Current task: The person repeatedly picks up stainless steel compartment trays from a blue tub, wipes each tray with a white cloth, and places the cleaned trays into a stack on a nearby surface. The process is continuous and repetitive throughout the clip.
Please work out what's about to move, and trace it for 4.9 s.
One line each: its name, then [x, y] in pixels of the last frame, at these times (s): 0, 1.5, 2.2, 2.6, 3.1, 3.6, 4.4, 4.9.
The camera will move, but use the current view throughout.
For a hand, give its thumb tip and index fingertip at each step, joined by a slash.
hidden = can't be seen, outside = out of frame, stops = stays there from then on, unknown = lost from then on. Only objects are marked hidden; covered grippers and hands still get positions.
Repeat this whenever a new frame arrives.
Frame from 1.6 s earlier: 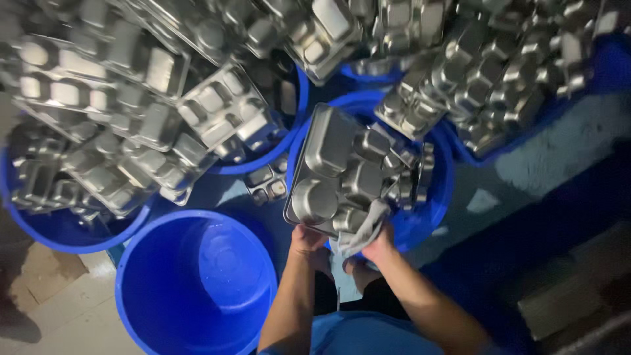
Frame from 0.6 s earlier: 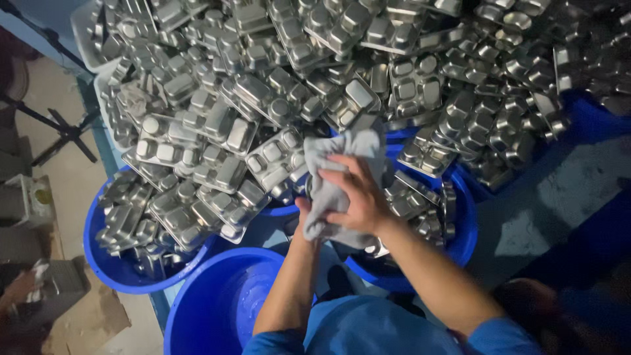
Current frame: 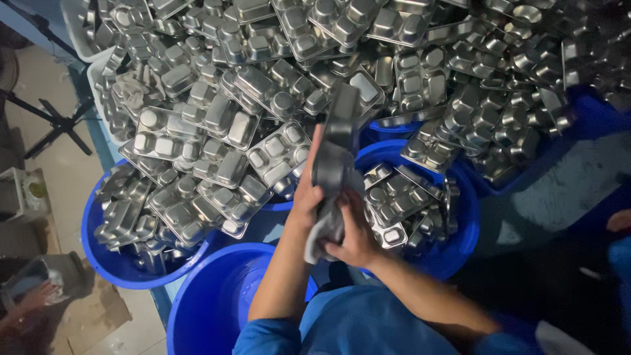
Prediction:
white cloth: [329, 225] [434, 148] [510, 134] [493, 139] [446, 253] [524, 124] [493, 199] [526, 150]
steel compartment tray: [337, 148] [365, 178] [467, 191] [471, 218] [378, 179] [478, 195] [426, 161] [392, 173]
left hand: [323, 193]/[323, 127] [309, 237]/[322, 181] [459, 302]/[460, 216] [440, 334]/[447, 236] [333, 254]/[336, 195] [468, 318]/[485, 237] [371, 243]/[331, 200] [328, 256]/[333, 213]
right hand: [325, 239]/[338, 196] [409, 168]/[433, 116] [470, 145]/[471, 116] [482, 113]/[449, 102] [417, 203]/[430, 165] [483, 174]/[463, 153] [468, 195]/[471, 193] [482, 191]/[495, 168]

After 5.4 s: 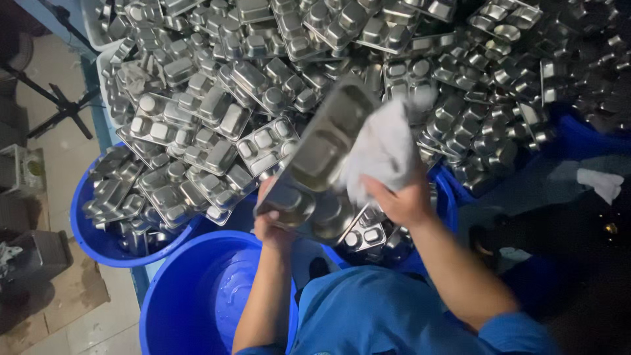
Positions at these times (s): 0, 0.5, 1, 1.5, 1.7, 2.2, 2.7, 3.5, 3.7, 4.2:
white cloth: [383, 150] [332, 162] [321, 206] [324, 232] [320, 214] [391, 181] [520, 324] outside outside outside
steel compartment tray: [323, 163] [345, 167] [341, 166] [330, 159] [327, 135] [362, 130] [523, 217] outside stops
left hand: [273, 218]/[283, 179] [298, 210]/[304, 177] [294, 191]/[305, 174] [313, 208]/[321, 176] [295, 185]/[309, 157] [294, 192]/[312, 169] [371, 208]/[390, 192] outside outside outside
right hand: [366, 180]/[373, 157] [324, 188]/[337, 150] [321, 238]/[317, 212] [320, 236]/[315, 218] [318, 218]/[318, 201] [382, 201]/[399, 170] [521, 341]/[528, 313] outside outside outside

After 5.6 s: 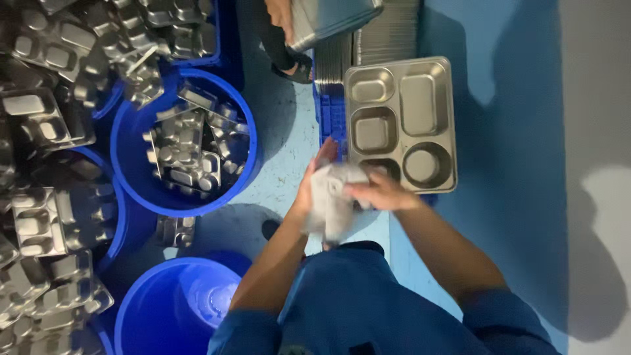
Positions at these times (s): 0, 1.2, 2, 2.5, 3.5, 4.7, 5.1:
white cloth: [333, 199] [181, 257] [204, 198] [242, 144] [227, 149] [58, 279] [19, 206]
steel compartment tray: [179, 140] [179, 140] [179, 140] [179, 140] [75, 134] outside outside
left hand: [311, 158]/[330, 140] [145, 289]/[145, 279] [193, 195]/[201, 193] [218, 148]/[225, 143] [164, 154]/[140, 126] outside outside/[2, 284]
right hand: [347, 186]/[341, 173] [219, 230]/[211, 225] [207, 208]/[210, 206] [265, 160]/[263, 154] [212, 155]/[206, 151] [81, 292]/[56, 266] outside

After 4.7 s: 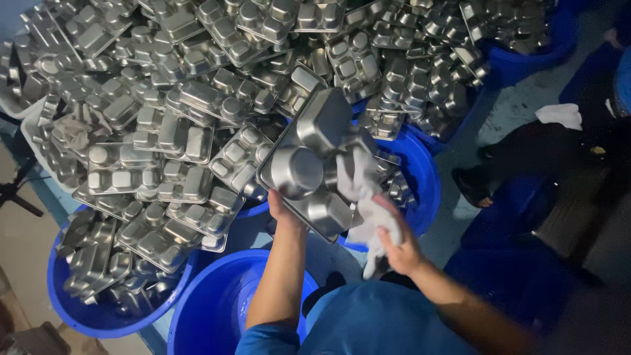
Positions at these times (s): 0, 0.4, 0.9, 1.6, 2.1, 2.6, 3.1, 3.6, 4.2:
white cloth: [368, 207] [433, 152] [432, 127] [391, 176] [431, 165] [400, 152] [355, 210] [455, 167] [452, 309]
steel compartment tray: [314, 163] [385, 178] [379, 209] [331, 173] [375, 180] [363, 202] [317, 154] [374, 212] [484, 210]
left hand: [269, 191]/[286, 163] [371, 267]/[380, 189] [367, 289]/[384, 215] [304, 223]/[315, 182] [346, 221]/[360, 170] [353, 240]/[367, 195] [316, 200]/[310, 168] [298, 220]/[325, 186] [471, 249]/[468, 208]
right hand: [379, 227]/[377, 198] [456, 134]/[421, 116] [404, 143]/[409, 121] [382, 200]/[381, 183] [459, 158]/[440, 138] [381, 163]/[391, 145] [357, 235]/[356, 209] [435, 132]/[435, 111] [465, 286]/[474, 272]

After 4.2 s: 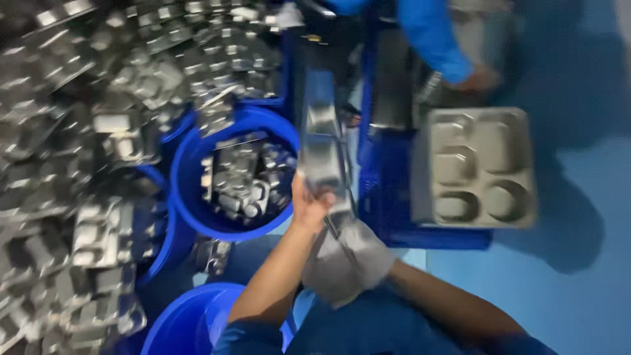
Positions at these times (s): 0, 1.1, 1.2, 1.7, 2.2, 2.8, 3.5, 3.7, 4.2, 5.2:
white cloth: [345, 260] [489, 121] [486, 140] [444, 128] [507, 145] [435, 194] [274, 217] [277, 225] [247, 183] [241, 163]
steel compartment tray: [325, 158] [476, 143] [469, 143] [482, 144] [478, 131] [484, 163] [484, 163] [484, 163] hidden hidden
left hand: [334, 198]/[318, 162] [445, 150]/[425, 128] [435, 148]/[413, 128] [411, 145]/[419, 136] [423, 153]/[415, 136] [377, 172]/[398, 161] [267, 222]/[275, 214] [239, 228]/[245, 224] [168, 215]/[177, 211] [191, 207]/[185, 200]
right hand: [344, 234]/[347, 215] [455, 138]/[480, 111] [460, 151]/[473, 132] [436, 145]/[444, 121] [489, 170]/[497, 148] [464, 182]/[437, 166] [297, 233]/[291, 213] [301, 204]/[297, 199] [290, 132]/[292, 128] [267, 124]/[251, 113]

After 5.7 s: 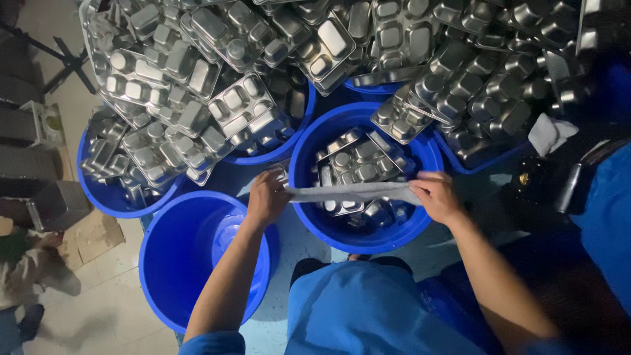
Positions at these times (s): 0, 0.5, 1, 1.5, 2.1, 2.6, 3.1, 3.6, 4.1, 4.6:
white cloth: [353, 193] [348, 199] [351, 184] [369, 201] [386, 215] [365, 183] [282, 212] [247, 248] [240, 256] [271, 195]
steel compartment tray: [360, 166] [360, 166] [360, 166] [360, 166] [367, 155] [331, 168] [279, 250] [221, 195] [216, 173] [225, 196]
left hand: [287, 194]/[285, 189] [336, 201]/[335, 201] [352, 200]/[359, 192] [332, 168]/[332, 167] [355, 172]/[357, 169] [347, 208]/[332, 149] [246, 262]/[304, 205] [191, 274]/[221, 184] [197, 238]/[218, 184] [167, 256]/[197, 193]
right hand: [412, 187]/[412, 182] [338, 221]/[338, 218] [361, 193]/[353, 193] [369, 206]/[369, 201] [390, 217]/[385, 212] [353, 192]/[354, 177] [262, 272]/[258, 237] [229, 253]/[242, 210] [233, 276]/[246, 230] [264, 250]/[249, 229]

